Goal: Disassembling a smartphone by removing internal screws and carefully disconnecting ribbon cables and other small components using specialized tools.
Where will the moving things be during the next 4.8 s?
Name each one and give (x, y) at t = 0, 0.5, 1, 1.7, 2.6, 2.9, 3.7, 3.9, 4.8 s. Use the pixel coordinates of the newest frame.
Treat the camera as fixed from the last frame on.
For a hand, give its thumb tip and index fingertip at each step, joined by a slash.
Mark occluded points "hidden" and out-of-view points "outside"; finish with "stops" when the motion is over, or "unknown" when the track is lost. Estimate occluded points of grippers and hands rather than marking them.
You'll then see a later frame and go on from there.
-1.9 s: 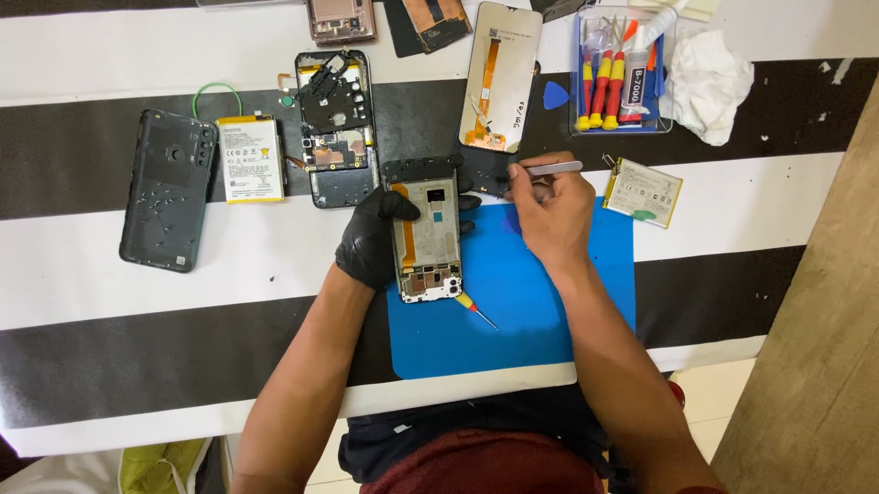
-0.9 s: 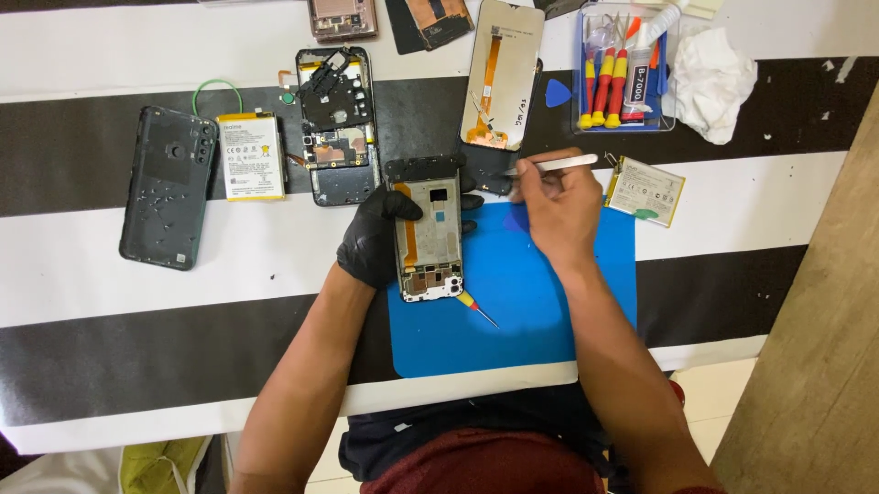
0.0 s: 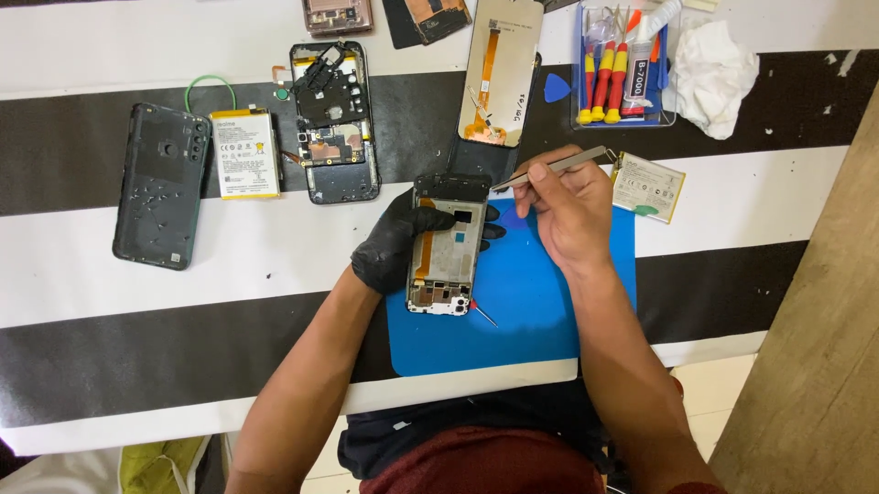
metal tweezers: (549, 167) (544, 173) (540, 173) (543, 174) (537, 180) (536, 181) (537, 176) (536, 174) (538, 188)
left hand: (479, 214)/(480, 183) (473, 214)/(473, 180) (479, 211)/(473, 180) (468, 212)/(464, 180) (471, 204)/(470, 183) (459, 204)/(456, 194) (468, 203)/(464, 188) (466, 208)/(464, 187) (474, 212)/(464, 181)
right hand: (534, 165)/(531, 168) (527, 173)/(525, 174) (522, 175)/(521, 176) (524, 175)/(524, 172) (521, 184)/(521, 177) (522, 185)/(521, 177) (522, 182)/(520, 172) (525, 179)/(522, 170) (514, 188)/(519, 182)

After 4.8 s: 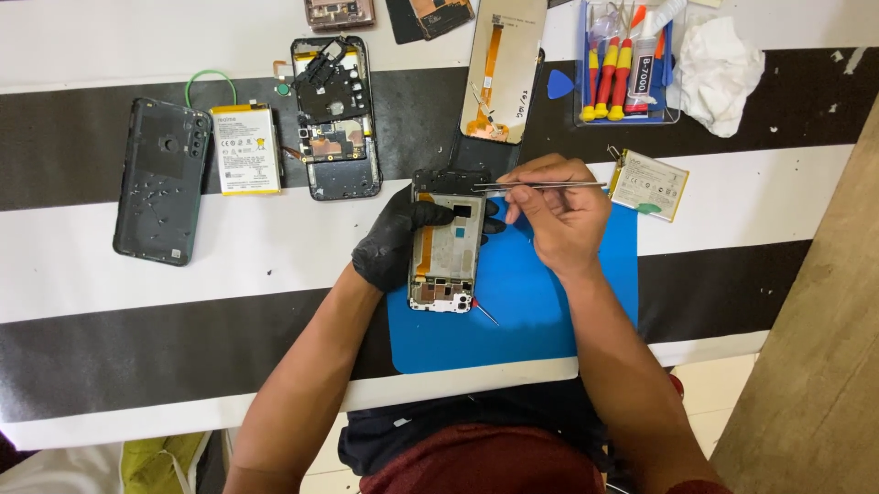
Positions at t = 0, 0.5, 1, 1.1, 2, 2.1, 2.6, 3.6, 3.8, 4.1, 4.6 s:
metal tweezers: (541, 185) (547, 181) (546, 183) (546, 183) (530, 202) (543, 195) (526, 209) (541, 177) stops
left hand: (476, 209)/(466, 178) (472, 206)/(465, 180) (458, 203)/(458, 194) (461, 198)/(465, 191) (463, 205)/(457, 184) (465, 206)/(458, 180) (471, 199)/(453, 176) (469, 199)/(454, 178) (469, 197)/(455, 177) (470, 199)/(451, 179) (464, 204)/(453, 187)
right hand: (517, 185)/(522, 180) (525, 183)/(530, 177) (525, 184)/(531, 178) (527, 184)/(531, 178) (508, 195)/(513, 190) (520, 194)/(528, 186) (501, 192)/(508, 192) (521, 169)/(529, 182) (518, 170)/(526, 179) (520, 169)/(524, 178) (520, 174)/(528, 184)

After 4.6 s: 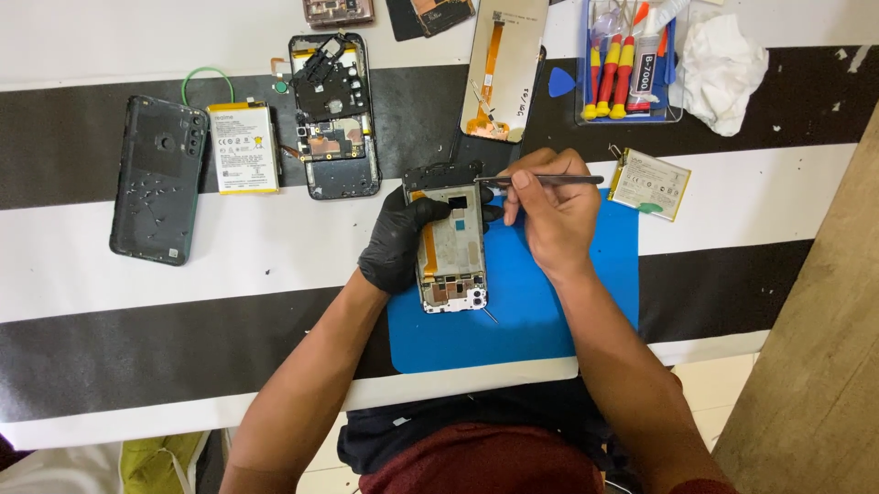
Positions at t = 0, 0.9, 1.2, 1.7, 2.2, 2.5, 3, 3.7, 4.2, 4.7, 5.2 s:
opened smartphone frame with orange ribbon cable: (448, 237) (446, 236) (451, 238) (449, 238) (449, 239) (448, 239) (404, 213) (417, 220) (421, 224) (451, 248) (454, 251)
metal tweezers: (540, 180) (533, 199) (526, 203) (530, 200) (529, 194) (543, 187) (556, 176) (543, 193) (544, 187) (558, 184) (553, 185)
left hand: (463, 204)/(452, 187) (458, 204)/(447, 188) (465, 203)/(453, 182) (466, 202)/(452, 183) (472, 204)/(453, 181) (465, 203)/(455, 181) (417, 173)/(403, 153) (433, 179)/(410, 168) (431, 194)/(411, 177) (480, 211)/(477, 189) (477, 216)/(476, 194)
right hand: (520, 174)/(528, 184) (511, 187)/(519, 192) (507, 191)/(517, 196) (503, 192)/(514, 193) (505, 185)/(513, 190) (522, 177)/(531, 185) (524, 170)/(532, 173) (513, 200)/(515, 199) (520, 192)/(520, 197) (541, 186)/(543, 183) (536, 187)/(539, 182)

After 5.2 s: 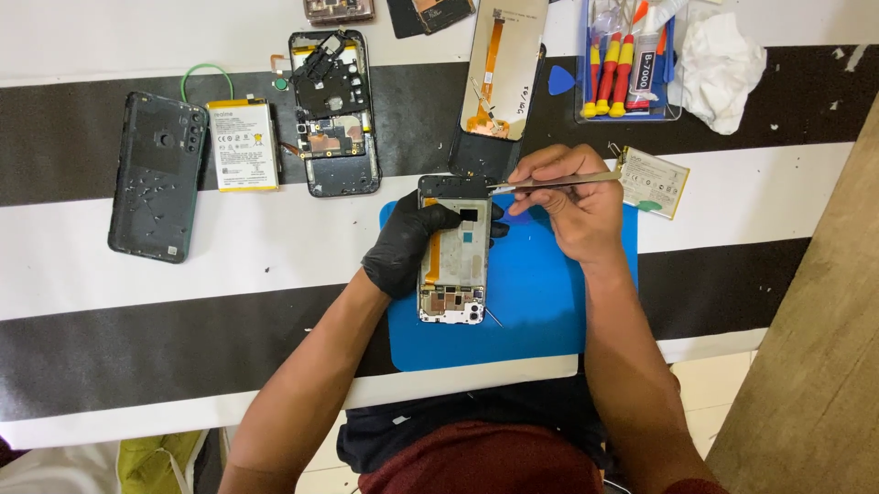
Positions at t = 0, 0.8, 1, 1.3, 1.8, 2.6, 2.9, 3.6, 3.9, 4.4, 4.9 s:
opened smartphone frame with orange ribbon cable: (455, 248) (454, 248) (453, 248) (430, 230) (429, 230) (446, 241) stops
metal tweezers: (554, 182) (554, 183) (554, 180) (570, 174) (548, 191) (560, 180) (555, 184) (552, 187) stops
left hand: (478, 213)/(477, 191) (477, 213)/(479, 192) (479, 212)/(479, 188) (445, 199)/(433, 175) (464, 187)/(445, 170) (479, 205)/(470, 174) (480, 210)/(473, 177) (463, 207)/(459, 180) (463, 207)/(457, 179) (463, 204)/(458, 180) (469, 206)/(464, 182)
right hand: (537, 184)/(540, 179) (537, 187)/(539, 180) (539, 183)/(542, 178) (539, 187)/(545, 178) (517, 198)/(518, 196) (537, 186)/(544, 180) (531, 184)/(541, 183) (526, 188)/(536, 187) stops

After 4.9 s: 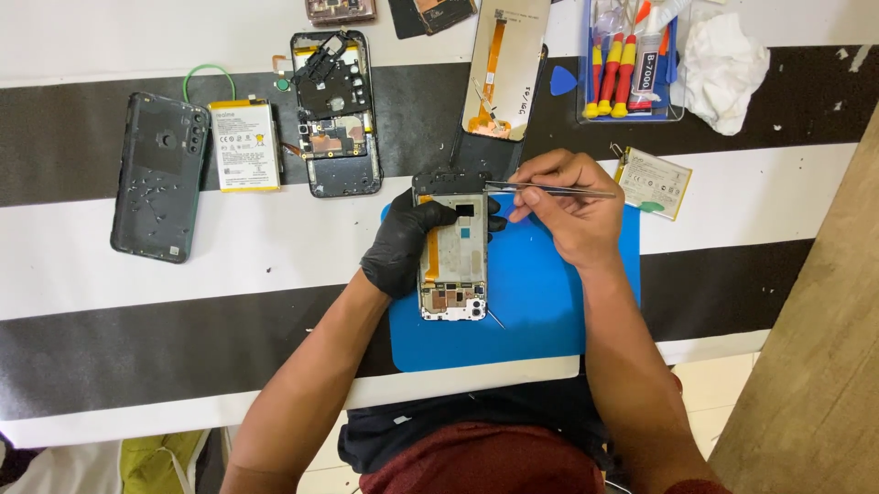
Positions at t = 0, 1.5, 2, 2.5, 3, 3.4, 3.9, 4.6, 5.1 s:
opened smartphone frame with orange ribbon cable: (452, 244) (453, 244) (447, 241) (453, 241) (452, 240) (452, 243) (453, 241) (437, 230) (431, 226)
left hand: (471, 206)/(466, 182) (466, 207)/(458, 189) (476, 200)/(465, 174) (475, 201)/(451, 179) (468, 205)/(454, 178) (469, 207)/(458, 180) (463, 213)/(450, 188) (472, 190)/(456, 164) (459, 188)/(442, 168)
right hand: (529, 192)/(539, 192) (518, 195)/(530, 192) (536, 189)/(550, 187) (514, 192)/(523, 200) (524, 191)/(534, 195) (520, 191)/(530, 192) (520, 192)/(530, 193) (519, 203)/(531, 202) (514, 203)/(519, 203)

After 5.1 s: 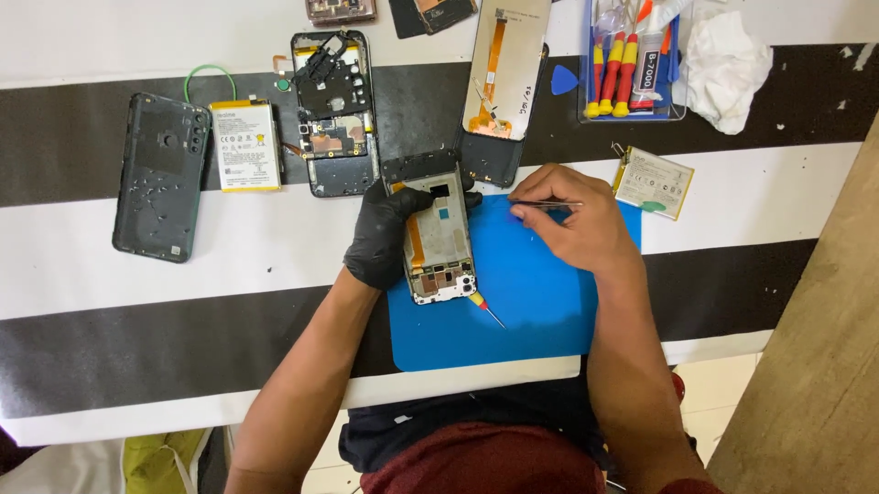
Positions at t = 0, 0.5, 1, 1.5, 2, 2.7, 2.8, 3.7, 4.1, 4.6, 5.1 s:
opened smartphone frame with orange ribbon cable: (431, 226) (432, 226) (434, 227) (434, 228) (435, 228) (440, 237) (443, 241) (453, 249) stops
metal tweezers: (545, 203) (547, 199) (543, 199) (540, 201) (543, 199) (553, 194) (564, 194) (556, 201) stops
left hand: (459, 188)/(442, 168) (453, 187)/(434, 165) (454, 196)/(434, 172) (461, 191)/(444, 168) (466, 189)/(446, 169) (475, 196)/(458, 168) (479, 202)/(464, 177) (479, 210)/(482, 187) (480, 210)/(482, 187) (478, 209)/(477, 187) (475, 214)/(474, 190)
right hand: (514, 202)/(520, 203) (517, 197)/(520, 201) (514, 195)/(517, 202) (512, 198)/(516, 207) (514, 197)/(517, 204) (533, 192)/(538, 195) (543, 189)/(547, 192) (532, 194)/(540, 199) (532, 193)/(538, 200) stops

